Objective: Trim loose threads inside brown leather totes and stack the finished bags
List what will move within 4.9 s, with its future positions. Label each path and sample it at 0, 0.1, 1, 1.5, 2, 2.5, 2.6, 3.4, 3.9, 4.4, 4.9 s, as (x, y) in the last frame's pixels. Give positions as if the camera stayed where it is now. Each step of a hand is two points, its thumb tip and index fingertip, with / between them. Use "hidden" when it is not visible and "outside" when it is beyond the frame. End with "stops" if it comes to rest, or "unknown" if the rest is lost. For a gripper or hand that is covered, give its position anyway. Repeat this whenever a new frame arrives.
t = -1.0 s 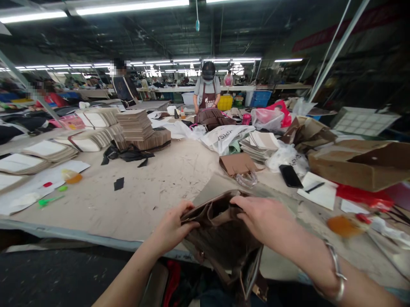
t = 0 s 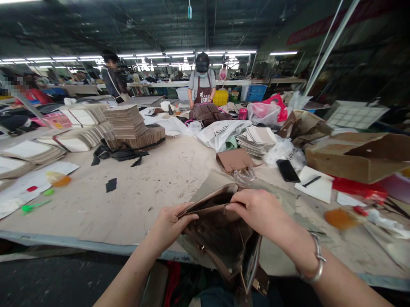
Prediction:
brown leather tote bag: (222, 239) (221, 239) (221, 236) (224, 237) (223, 231) (221, 227) (220, 229) (224, 225) stops
left hand: (196, 215)/(200, 207) (197, 213)/(200, 207) (197, 211)/(200, 208) (197, 209)/(201, 203) (196, 211)/(199, 198) (189, 209)/(191, 202) (197, 205)/(195, 191) (219, 190)/(215, 194) (222, 192)/(223, 185) (229, 186)/(223, 192) (235, 195)/(237, 183)
right hand: (232, 204)/(236, 208) (231, 200)/(236, 205) (226, 192)/(227, 190) (226, 190)/(229, 190) (226, 189)/(232, 192) (227, 189)/(231, 191) (227, 189)/(232, 191) (240, 188)/(242, 186) (238, 183)/(242, 186) (238, 184)/(243, 186) (266, 222)/(278, 192)

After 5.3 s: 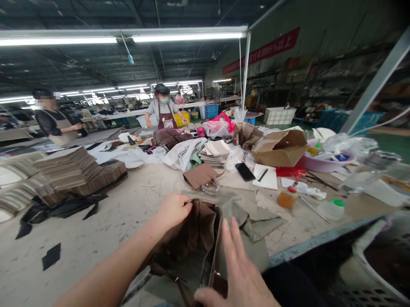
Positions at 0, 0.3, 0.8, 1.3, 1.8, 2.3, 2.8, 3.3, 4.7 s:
brown leather tote bag: (189, 249) (189, 257) (203, 261) (211, 259) (209, 253) (206, 255) (207, 256) (207, 255) (213, 252)
left hand: (190, 204)/(187, 212) (186, 204)/(185, 211) (177, 236)/(175, 214) (221, 223)/(219, 218) (221, 214)/(214, 216) (220, 214)/(214, 216) (210, 212)/(205, 214) (211, 209)/(206, 212) (210, 207)/(207, 208)
right hand: (208, 282)/(224, 221) (226, 278)/(232, 220) (228, 234)/(231, 204) (234, 228)/(233, 215) (235, 224)/(231, 225) (227, 221)/(229, 222) (229, 220)/(235, 233) (224, 223)/(226, 221) (214, 216)/(222, 216)

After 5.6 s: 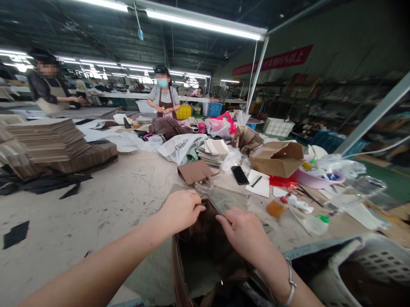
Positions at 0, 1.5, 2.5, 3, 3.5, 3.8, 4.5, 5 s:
brown leather tote bag: (206, 253) (212, 249) (211, 249) (214, 247) (210, 247) (214, 247) stops
left hand: (204, 207)/(197, 209) (204, 198)/(199, 202) (204, 198)/(197, 201) (201, 198)/(197, 202) (187, 211)/(194, 187) (199, 209)/(200, 193) (199, 205)/(200, 193) (204, 200)/(203, 200)
right hand: (221, 216)/(228, 227) (229, 200)/(226, 195) (212, 202)/(217, 209) (207, 200)/(211, 203) (216, 200)/(218, 204) (217, 199)/(219, 204) (218, 199)/(218, 200) (219, 199)/(217, 198)

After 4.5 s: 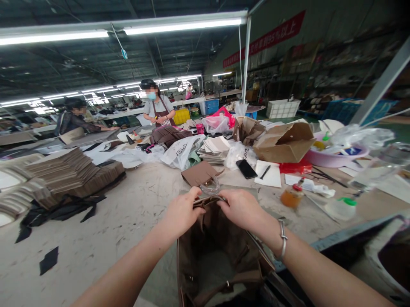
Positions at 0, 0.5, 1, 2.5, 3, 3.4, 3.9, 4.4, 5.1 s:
left hand: (201, 210)/(200, 197) (204, 205)/(204, 205) (202, 203)/(203, 204) (199, 206)/(197, 206) (198, 205)/(198, 207) (201, 207)/(197, 211) (199, 204)/(204, 204) (201, 202)/(205, 202) (207, 204)/(208, 195)
right hand: (220, 201)/(220, 202) (220, 201)/(219, 200) (215, 205)/(215, 199) (215, 198)/(217, 199) (207, 205)/(207, 193) (208, 199)/(210, 201) (208, 199)/(211, 202) (207, 198)/(210, 202) (217, 198)/(220, 202)

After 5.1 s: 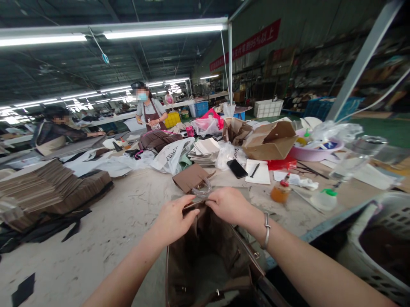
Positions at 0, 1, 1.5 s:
brown leather tote bag: (210, 258) (209, 267) (188, 275)
left hand: (197, 209)/(198, 199) (205, 206)/(209, 201) (171, 203)/(177, 201)
right hand: (207, 202)/(210, 206) (262, 239)/(249, 242) (253, 291)/(237, 294)

